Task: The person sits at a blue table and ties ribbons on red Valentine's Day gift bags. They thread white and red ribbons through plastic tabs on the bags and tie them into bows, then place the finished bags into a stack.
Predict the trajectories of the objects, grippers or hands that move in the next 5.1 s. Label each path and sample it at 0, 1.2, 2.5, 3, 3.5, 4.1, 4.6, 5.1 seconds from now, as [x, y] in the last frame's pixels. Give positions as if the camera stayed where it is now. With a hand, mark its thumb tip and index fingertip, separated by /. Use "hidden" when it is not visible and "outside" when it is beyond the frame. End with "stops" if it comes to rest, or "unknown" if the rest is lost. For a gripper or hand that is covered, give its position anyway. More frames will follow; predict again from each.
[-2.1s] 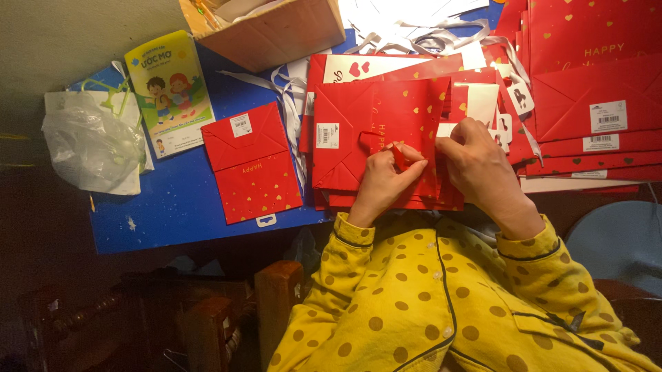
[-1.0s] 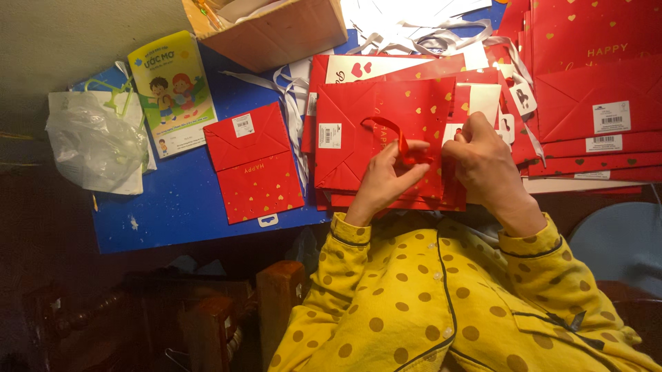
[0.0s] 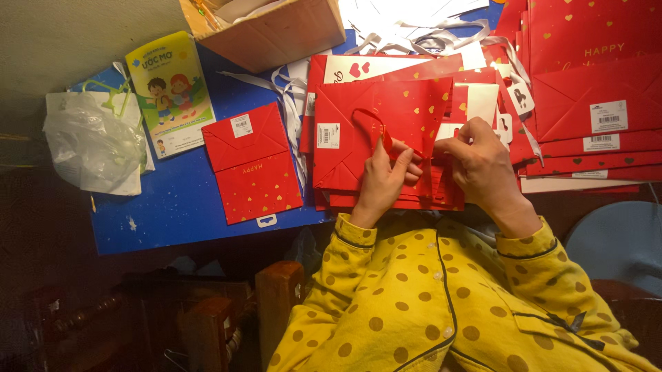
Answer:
red gift bag with gold hearts: [382, 137] [383, 137] [384, 137] [385, 137] [388, 135] [386, 136] [415, 177] [417, 180]
red ribbon: [385, 135] [403, 137] [415, 142] [398, 131] [356, 147] [397, 173] [425, 195] [442, 193]
left hand: [409, 149]/[408, 149] [424, 158]/[420, 158] [426, 160]/[423, 150] [394, 139]/[397, 128] [291, 132]/[307, 120] [369, 130]/[399, 129] [433, 142]/[444, 137] [448, 149]/[447, 164]
right hand: [452, 156]/[438, 145] [446, 154]/[449, 147] [441, 160]/[441, 145] [447, 147]/[446, 142] [448, 145]/[452, 144] [450, 148]/[453, 145] [469, 156]/[467, 142] [465, 161]/[462, 135]

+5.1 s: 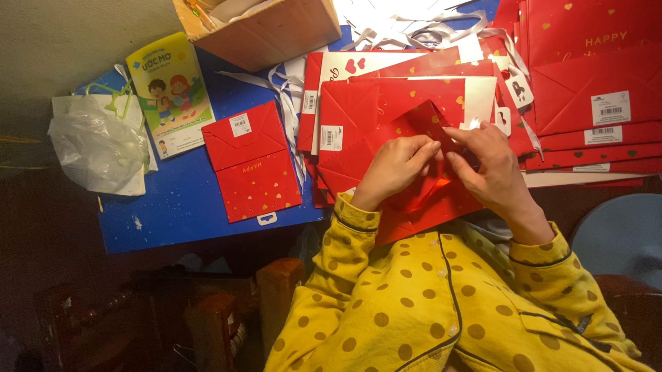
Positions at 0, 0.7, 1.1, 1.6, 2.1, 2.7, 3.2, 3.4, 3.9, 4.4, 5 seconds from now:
red gift bag with gold hearts: [405, 176] [405, 176] [409, 175] [405, 175] [406, 176] [408, 172] [407, 171] [402, 173] [398, 180] stops
red ribbon: [430, 188] [427, 187] [428, 189] [420, 191] [418, 186] [429, 169] [409, 162] [402, 165] [404, 175] [406, 181] [409, 183]
left hand: [435, 144]/[436, 159] [433, 138]/[423, 150] [437, 137]/[429, 157] [425, 134]/[425, 153] [430, 155]/[427, 154] [416, 141]/[433, 128] [394, 129]/[403, 130] [387, 126]/[402, 135] [388, 130]/[402, 143] [408, 144]/[419, 159] [417, 142]/[424, 164]
right hand: [452, 156]/[449, 130] [456, 149]/[439, 131] [448, 144]/[445, 136] [454, 133]/[455, 129] [458, 138]/[449, 124] [459, 135]/[451, 116] [447, 146]/[437, 119] [431, 143]/[426, 122] [434, 154]/[432, 143] [441, 145]/[438, 142] [442, 156]/[433, 141]

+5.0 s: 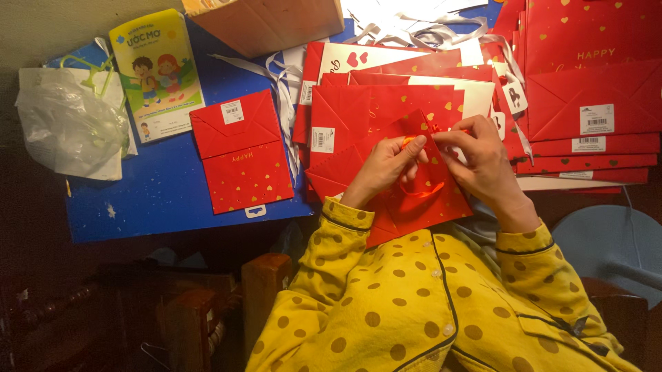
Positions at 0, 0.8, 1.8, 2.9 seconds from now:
red gift bag with gold hearts: [395, 178] [397, 174] [387, 164] [388, 157]
red ribbon: [410, 180] [413, 172] [422, 161] [419, 148]
left hand: [420, 138]/[424, 161] [416, 144]/[429, 148] [425, 131]/[437, 136] [392, 124]/[412, 118]
right hand: [445, 154]/[437, 138] [444, 145]/[440, 126] [450, 134]/[447, 113] [450, 135]/[452, 126]

